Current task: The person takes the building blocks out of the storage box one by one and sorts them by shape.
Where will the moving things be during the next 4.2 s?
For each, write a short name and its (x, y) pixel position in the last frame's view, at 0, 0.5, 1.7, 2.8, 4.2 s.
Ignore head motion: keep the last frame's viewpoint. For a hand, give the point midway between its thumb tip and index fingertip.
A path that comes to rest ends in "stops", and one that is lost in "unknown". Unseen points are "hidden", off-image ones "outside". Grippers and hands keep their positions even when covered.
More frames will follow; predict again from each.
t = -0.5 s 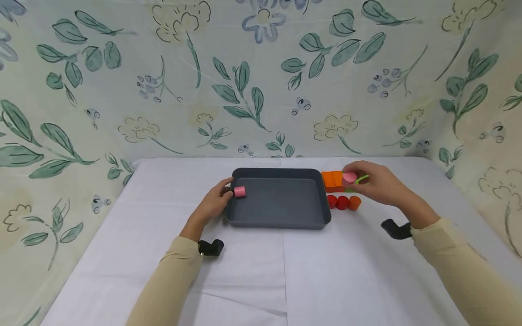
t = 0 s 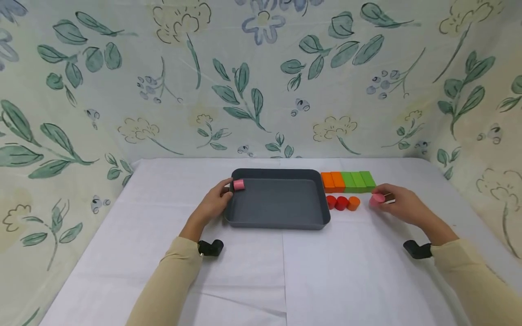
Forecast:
pink cylinder block: (377, 200) (370, 203) stops
pink cylinder block: (239, 185) (239, 185) (239, 185) (238, 188) (394, 181)
right hand: (377, 201) (371, 203) (321, 175) (238, 188) (393, 182)

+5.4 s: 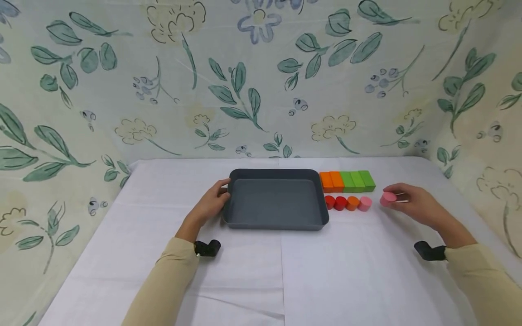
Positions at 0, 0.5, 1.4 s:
pink cylinder block: (388, 199) (381, 204) (377, 203)

